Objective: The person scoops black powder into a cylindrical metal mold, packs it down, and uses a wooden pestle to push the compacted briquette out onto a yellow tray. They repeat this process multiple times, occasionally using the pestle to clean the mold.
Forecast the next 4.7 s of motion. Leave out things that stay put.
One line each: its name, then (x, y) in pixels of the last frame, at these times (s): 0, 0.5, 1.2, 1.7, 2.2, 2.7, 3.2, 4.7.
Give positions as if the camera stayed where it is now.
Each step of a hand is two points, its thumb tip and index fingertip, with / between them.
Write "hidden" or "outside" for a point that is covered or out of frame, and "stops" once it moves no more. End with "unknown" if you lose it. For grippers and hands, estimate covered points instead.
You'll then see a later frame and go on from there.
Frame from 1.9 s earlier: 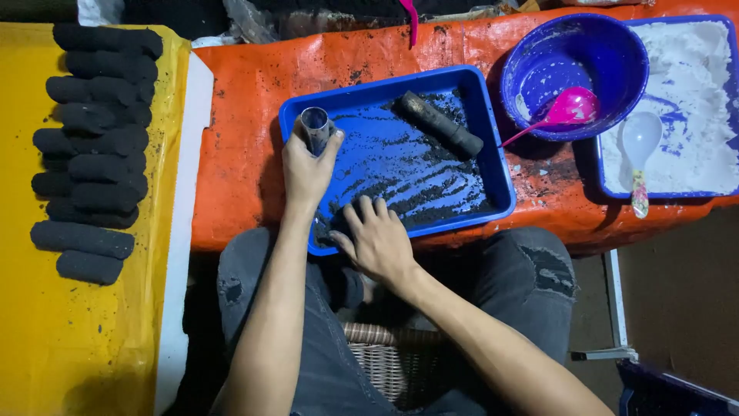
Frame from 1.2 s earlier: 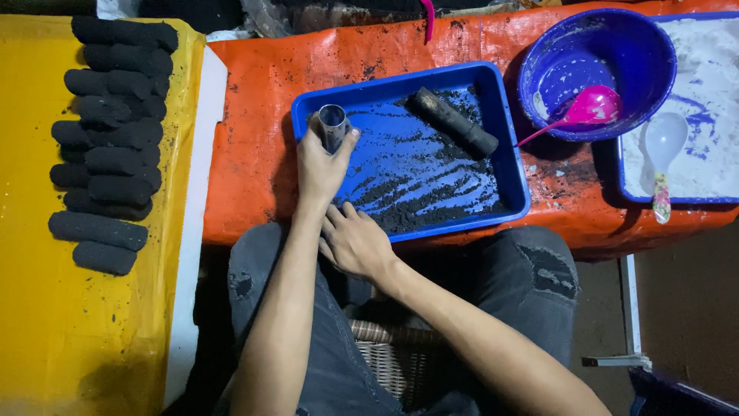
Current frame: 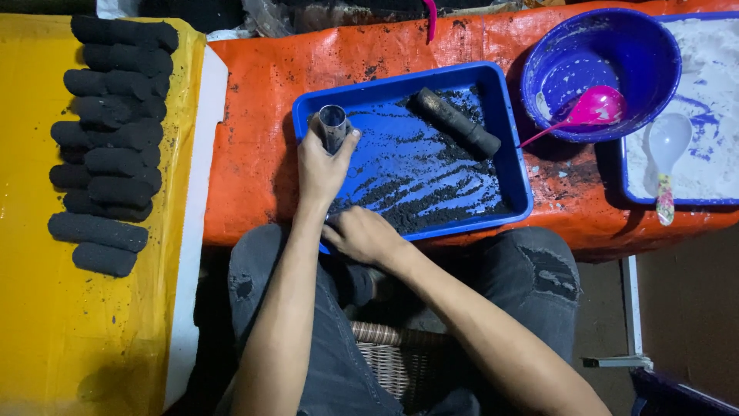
right hand: (325, 229)/(338, 236) (419, 120)/(411, 144) (462, 116)/(460, 151) (440, 118)/(432, 118) (462, 109)/(451, 139) (446, 121)/(429, 122) (455, 110)/(442, 137) (454, 114)/(447, 145)

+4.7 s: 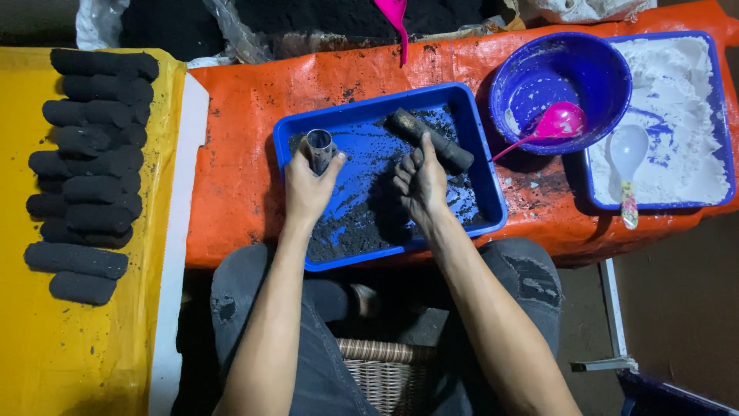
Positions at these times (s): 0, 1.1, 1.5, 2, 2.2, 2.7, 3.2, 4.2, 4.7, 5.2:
cylindrical metal mold: (320, 150) (363, 172) (360, 173) (361, 174) (360, 175) (361, 175) (359, 175) (352, 173) stops
left hand: (343, 155)/(330, 150) (370, 192)/(361, 154) (377, 173)/(375, 159) (375, 169)/(371, 163) (375, 171)/(373, 156) (376, 176)/(365, 149) (378, 176)/(370, 154) (369, 185)/(354, 161) stops
right hand: (427, 133)/(422, 162) (355, 157)/(369, 136) (353, 161)/(353, 146) (355, 160)/(354, 148) (356, 161)/(355, 148) (355, 161)/(354, 148) (358, 161)/(356, 155) (316, 250)/(327, 235) (317, 262)/(331, 257) (348, 239)/(357, 248)

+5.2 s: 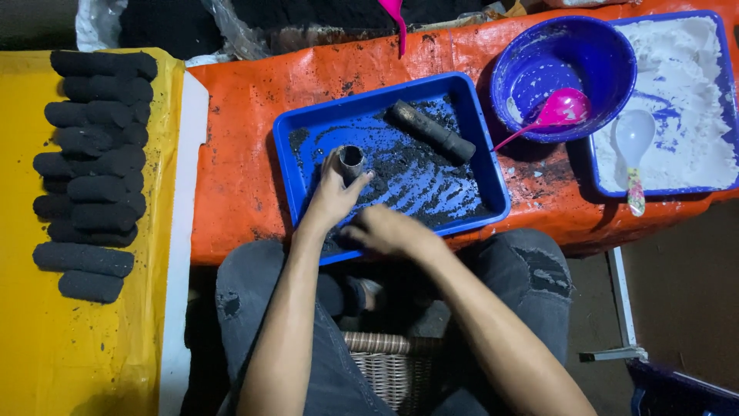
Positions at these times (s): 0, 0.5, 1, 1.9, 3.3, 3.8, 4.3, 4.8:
right hand: (349, 231)/(358, 240) (435, 112)/(410, 128) (358, 97)/(352, 121) (403, 169)/(410, 159) (312, 259)/(328, 252) (409, 141)/(403, 151) (363, 86)/(361, 122) (330, 118)/(328, 141)

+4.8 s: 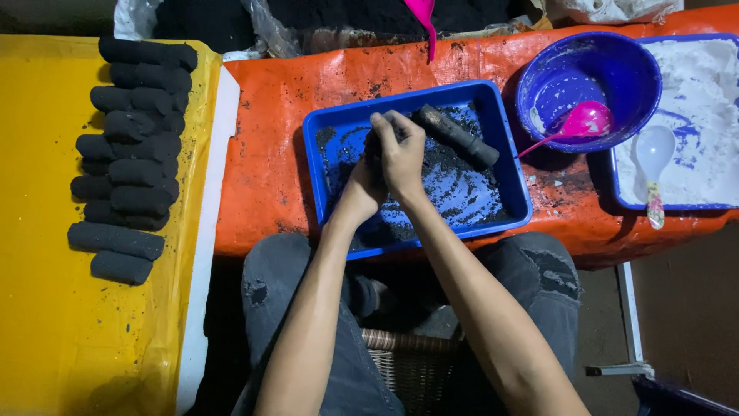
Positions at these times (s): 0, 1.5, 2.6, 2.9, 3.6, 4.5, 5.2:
cylindrical metal mold: (376, 165) (376, 158) (358, 158) stops
left hand: (402, 172)/(397, 155) (386, 171)/(377, 152) (377, 180)/(369, 184) (374, 176)/(368, 192) (375, 174)/(369, 197) (375, 182)/(371, 189) (376, 175)/(374, 162)
right hand: (375, 116)/(370, 137) (358, 239)/(359, 211) (338, 252)/(338, 219) (352, 255)/(362, 258) (373, 235)/(403, 211) (333, 246)/(354, 251) (433, 115)/(434, 141)

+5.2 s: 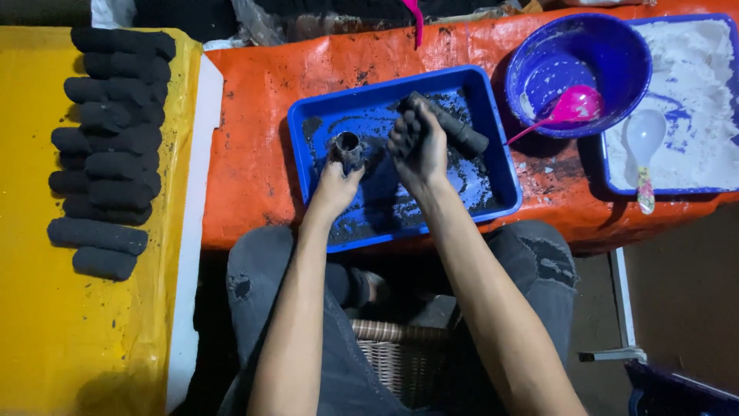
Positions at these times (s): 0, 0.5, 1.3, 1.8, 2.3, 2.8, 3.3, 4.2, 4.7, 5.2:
left hand: (362, 166)/(361, 152) (361, 163)/(352, 141) (359, 172)/(352, 139) (365, 168)/(349, 148) (361, 168)/(351, 154) (363, 162)/(351, 151) stops
right hand: (418, 102)/(420, 129) (352, 82)/(346, 105) (347, 123)/(337, 114) (379, 206)/(396, 182) (319, 246)/(330, 232) (326, 235)/(343, 240) (390, 90)/(398, 124) (357, 165)/(356, 163) (383, 144)/(356, 130) (455, 152)/(466, 127)

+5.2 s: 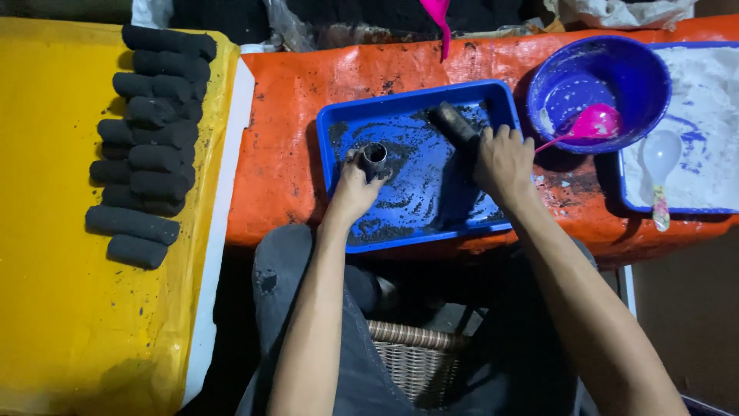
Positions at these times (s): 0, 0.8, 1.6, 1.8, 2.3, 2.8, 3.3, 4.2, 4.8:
cylindrical metal mold: (374, 161) (382, 166) (382, 169) (382, 172) (384, 173) (387, 170) (381, 172) stops
blackened wooden pestle: (465, 134) (429, 136) (386, 144) (383, 148) (386, 159) (390, 136) (381, 137) (384, 145) (381, 149)
left hand: (382, 176)/(377, 153) (387, 178)/(391, 173) (392, 180)/(386, 157) (389, 179)/(391, 153) (394, 175)/(391, 166) (396, 171)/(381, 162) (388, 182)/(378, 175) stops
right hand: (479, 160)/(491, 137) (435, 152)/(436, 123) (381, 154)/(412, 138) (392, 147)/(401, 128) (385, 138)/(392, 140) (360, 112)/(407, 116) (367, 145)/(398, 119) (384, 145)/(392, 124) (381, 147)/(368, 126)

